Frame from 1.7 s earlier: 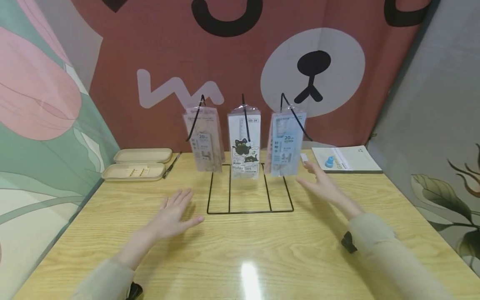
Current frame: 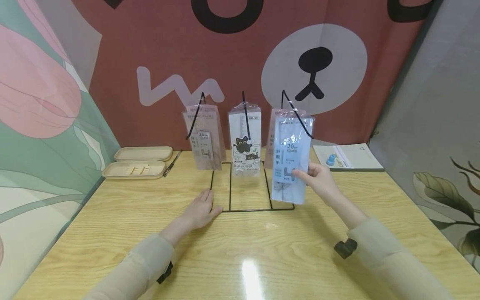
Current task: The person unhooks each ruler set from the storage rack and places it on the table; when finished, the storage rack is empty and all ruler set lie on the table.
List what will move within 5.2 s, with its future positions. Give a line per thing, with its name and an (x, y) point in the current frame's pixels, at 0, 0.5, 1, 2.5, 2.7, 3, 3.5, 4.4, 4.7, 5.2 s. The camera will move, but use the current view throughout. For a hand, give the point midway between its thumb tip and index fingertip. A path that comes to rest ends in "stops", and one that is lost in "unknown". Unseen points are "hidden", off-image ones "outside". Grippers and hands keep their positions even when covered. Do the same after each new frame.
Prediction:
blue ruler set: (292, 160) (312, 187) (330, 190) (306, 197) stops
pink ruler set: (271, 138) (271, 138) (271, 138) (271, 138) (278, 140) (279, 141) (285, 159) (344, 174) (357, 176) (348, 197)
right hand: (295, 169) (318, 197) (340, 200) (303, 156) (289, 155) (283, 158) (291, 177) (352, 196) (369, 189) (361, 203)

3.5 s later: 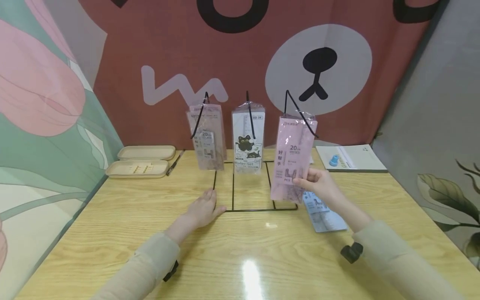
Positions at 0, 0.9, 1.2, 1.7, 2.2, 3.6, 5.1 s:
pink ruler set: (293, 160) (352, 176) (363, 177) (352, 198) stops
white ruler set with black cat print: (248, 142) (248, 142) (248, 142) (248, 142) (248, 142) (248, 140) (257, 188)
right hand: (295, 178) (357, 197) (374, 190) (364, 205) (358, 181) (260, 162) (266, 211)

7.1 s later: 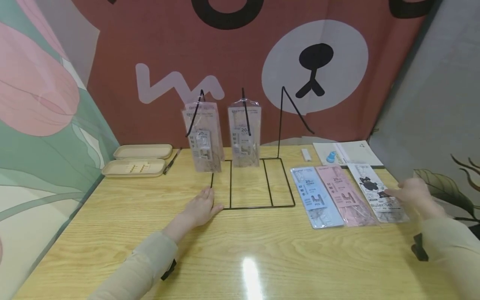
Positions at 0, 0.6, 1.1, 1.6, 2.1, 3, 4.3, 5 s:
gray ruler set: (202, 141) (202, 141) (202, 141) (202, 141) (202, 141) (202, 141) (206, 151) (182, 179)

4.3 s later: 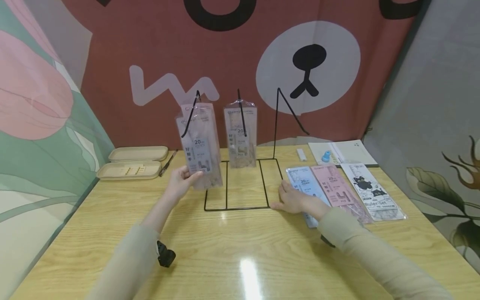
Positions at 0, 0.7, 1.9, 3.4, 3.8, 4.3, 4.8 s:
gray ruler set: (200, 152) (176, 181) (184, 196) (186, 202) stops
pink ruler set: (203, 110) (203, 110) (203, 110) (205, 136) (201, 147) (191, 170) (139, 173)
left hand: (203, 172) (184, 201) (175, 191) (208, 151) (203, 164) (194, 188) (142, 194)

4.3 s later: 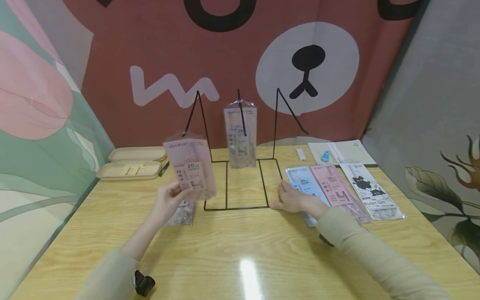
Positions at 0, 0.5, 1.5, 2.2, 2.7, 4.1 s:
pink ruler set: (191, 169) (140, 172) (155, 201) stops
gray ruler set: (241, 137) (241, 137) (241, 137) (241, 137) (241, 137) (242, 168)
left hand: (194, 187) (143, 194) (145, 206) (183, 165) (223, 155) (236, 189)

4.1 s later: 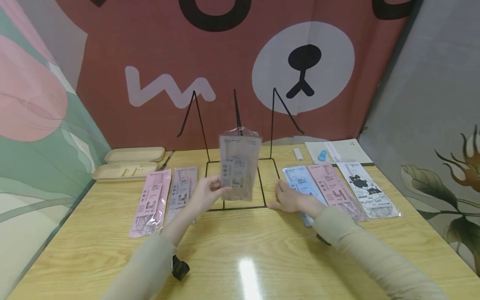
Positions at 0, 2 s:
gray ruler set: (239, 167) (114, 218)

